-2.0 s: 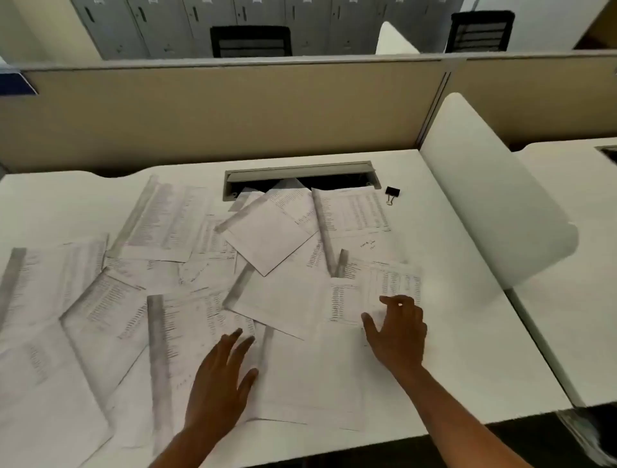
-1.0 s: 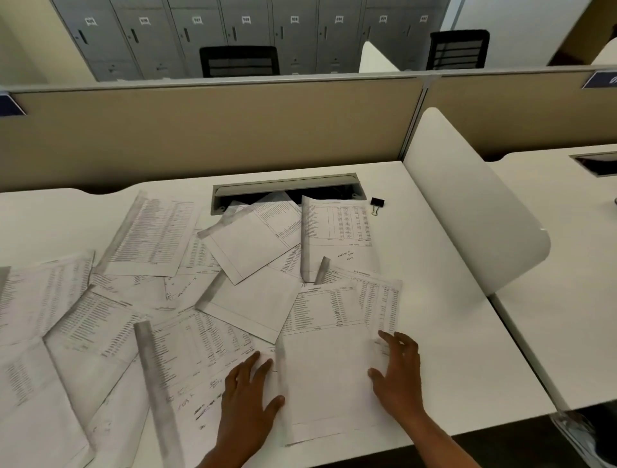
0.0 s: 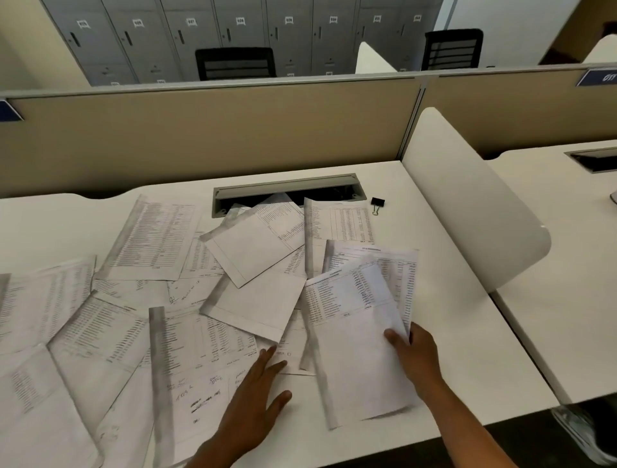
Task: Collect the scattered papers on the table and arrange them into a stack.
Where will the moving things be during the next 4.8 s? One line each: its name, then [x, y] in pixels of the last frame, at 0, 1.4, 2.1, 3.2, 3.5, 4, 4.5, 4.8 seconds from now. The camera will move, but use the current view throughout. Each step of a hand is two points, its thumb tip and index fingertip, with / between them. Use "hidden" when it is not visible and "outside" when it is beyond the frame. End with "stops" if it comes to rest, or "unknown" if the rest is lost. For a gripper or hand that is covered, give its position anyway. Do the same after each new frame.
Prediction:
stack of printed papers: [359, 340] [221, 332] [218, 381] [220, 379] [220, 378] [221, 380] [218, 377] [225, 372]
printed sheets with handwritten note: [337, 228] [337, 228] [330, 287] [299, 287] [285, 289] [283, 292] [345, 271] [353, 291]
left hand: [292, 391]/[287, 359] [167, 350]/[164, 344] [172, 389]/[160, 381] [170, 392]/[161, 380] [172, 392]/[162, 380] [176, 386]/[163, 375] [174, 385]/[164, 372] [182, 376]/[175, 360]
right hand: [388, 331]/[392, 325] [310, 323]/[319, 291] [337, 318]/[358, 308] [306, 314]/[336, 303] [302, 314]/[326, 297] [298, 325]/[304, 309] [366, 295]/[365, 282] [376, 292]/[375, 277]

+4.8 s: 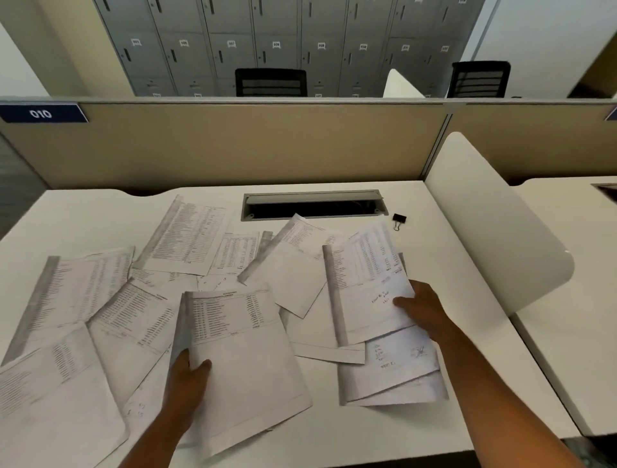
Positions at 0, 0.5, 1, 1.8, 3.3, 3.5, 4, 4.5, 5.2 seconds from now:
stack of printed papers: [246, 365] [250, 358] [254, 349] [265, 361] [269, 355] [266, 353] [263, 356] [278, 353] [267, 295]
printed sheets with handwritten note: [374, 299] [383, 246] [338, 229] [288, 318] [279, 309] [278, 314] [313, 332] [280, 353] hidden
left hand: [207, 363]/[201, 348] [211, 358]/[205, 341] [217, 343]/[216, 328] [226, 366]/[219, 351] [239, 367]/[230, 351] [235, 362]/[231, 352] [225, 379]/[224, 358] [241, 364]/[227, 349] [245, 311]/[228, 300]
right hand: [396, 302]/[396, 288] [411, 246]/[415, 246] [377, 246]/[378, 237] [330, 322]/[340, 315] [300, 337]/[314, 319] [293, 344]/[307, 322] [335, 370]/[336, 355] [311, 362]/[323, 358] [286, 309]/[299, 282]

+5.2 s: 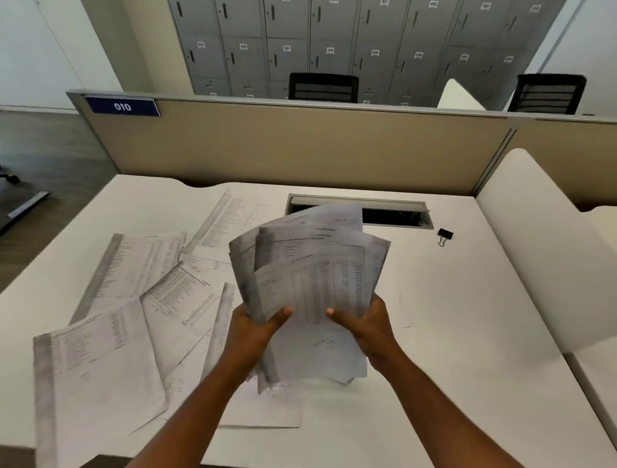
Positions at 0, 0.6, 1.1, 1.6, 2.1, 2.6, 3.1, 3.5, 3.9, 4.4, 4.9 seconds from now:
stack of printed papers: [310, 294] [316, 299] [317, 296] [319, 298] [318, 276] [303, 298] [306, 315] [304, 316] [314, 315] [312, 310] [321, 284]
left hand: [291, 306]/[273, 293] [297, 293]/[275, 273] [301, 300]/[275, 278] [307, 296]/[276, 276] [281, 307]/[259, 306] [250, 303]/[245, 293] [253, 317]/[247, 306] [253, 323]/[244, 306] [260, 319]/[253, 297] [262, 321]/[256, 310] [278, 324]/[267, 314]
right hand: [327, 311]/[342, 286] [336, 298]/[351, 274] [336, 300]/[351, 275] [335, 296]/[347, 279] [349, 291]/[355, 275] [358, 305]/[366, 283] [352, 320]/[363, 303] [370, 312]/[362, 281] [352, 321]/[363, 300] [366, 323]/[368, 314] [352, 308]/[356, 296]

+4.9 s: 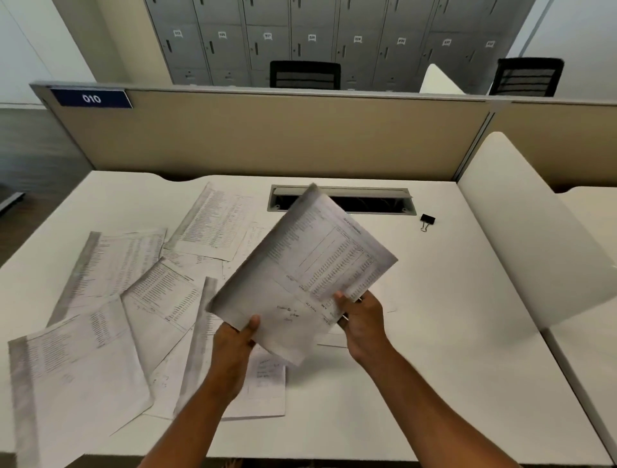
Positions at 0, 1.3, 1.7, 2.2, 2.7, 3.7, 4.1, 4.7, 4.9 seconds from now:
stack of printed papers: [302, 273] [251, 307] [247, 321] [242, 322] [250, 324] [257, 325] [284, 323] [256, 312] [236, 319]
printed sheet with grey margin: hidden [344, 305] [346, 304] [342, 303] [386, 286] [368, 286] [296, 327] [258, 313] hidden
left hand: [259, 315]/[249, 305] [205, 320]/[208, 314] [204, 324]/[208, 316] [205, 320]/[204, 312] [210, 326]/[210, 318] [213, 332]/[214, 324] [239, 316]/[241, 316] [222, 310]/[212, 306] [194, 322]/[194, 315]
right hand: [333, 296]/[337, 283] [348, 297]/[372, 290] [342, 304]/[384, 299] [349, 308]/[353, 296] [393, 303]/[397, 297] [377, 302]/[379, 290] [317, 328]/[321, 317] [289, 291]/[295, 295] [309, 286]/[341, 289]

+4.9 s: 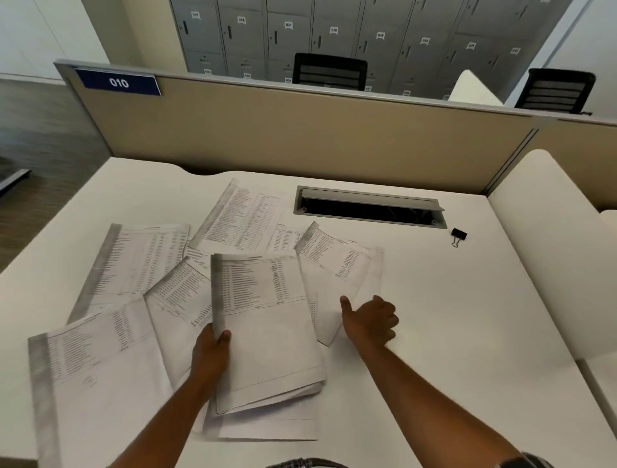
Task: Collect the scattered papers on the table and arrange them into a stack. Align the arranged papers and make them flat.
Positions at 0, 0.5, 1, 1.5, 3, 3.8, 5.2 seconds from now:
stack of printed papers: [267, 330] [255, 336] [266, 337] [268, 341] [304, 297] [326, 279] [324, 282]
half-blank printed sheet: [337, 278] [334, 281] [375, 280] [316, 308] hidden hidden hidden
left hand: [225, 331]/[223, 323] [217, 332]/[214, 326] [224, 335]/[225, 328] [230, 319]/[239, 326] [255, 300]/[254, 283] [273, 305]/[233, 284] [267, 302]/[255, 283]
right hand: [342, 299]/[374, 304] [329, 309]/[366, 309] [385, 306]/[390, 305] [343, 327]/[342, 317] [335, 300]/[346, 286] [343, 292]/[351, 282] [378, 301]/[390, 293]

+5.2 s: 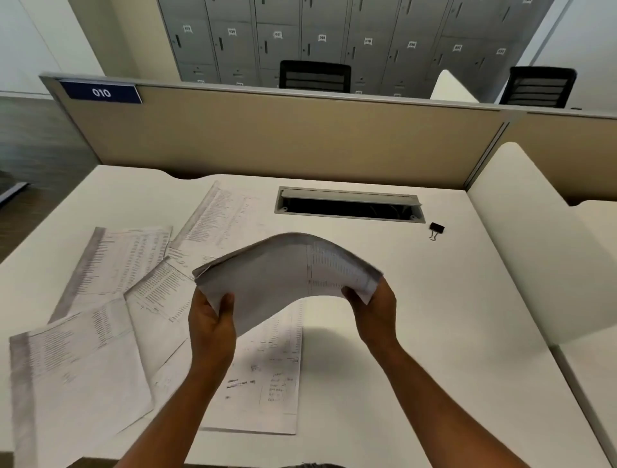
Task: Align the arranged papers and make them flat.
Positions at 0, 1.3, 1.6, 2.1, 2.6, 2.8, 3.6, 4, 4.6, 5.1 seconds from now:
stack of printed papers: [287, 272] [285, 310] [286, 302] [270, 310] [254, 277] [238, 283] [202, 297] [185, 342] [190, 348] [196, 345]
printed sheet with black scribbles: [260, 371] [260, 371] [260, 371] [260, 371] [260, 371] [260, 371] [260, 371] [267, 359] [267, 340] [261, 337]
left hand: [230, 292]/[219, 274] [238, 327]/[218, 310] [234, 322]/[222, 309] [218, 320]/[208, 307] [190, 318]/[167, 308] [190, 288]/[175, 257] [152, 306]/[157, 298] [138, 341]/[146, 327] [143, 348]/[146, 332] [148, 343]/[149, 328]
right hand: [343, 291]/[354, 282] [348, 301]/[350, 264] [338, 309]/[337, 310] [335, 306]/[348, 292] [278, 299]/[286, 285] [270, 295]/[271, 284] [273, 317]/[288, 297] [259, 336]/[296, 293] [252, 319]/[272, 307] [242, 303]/[271, 297]

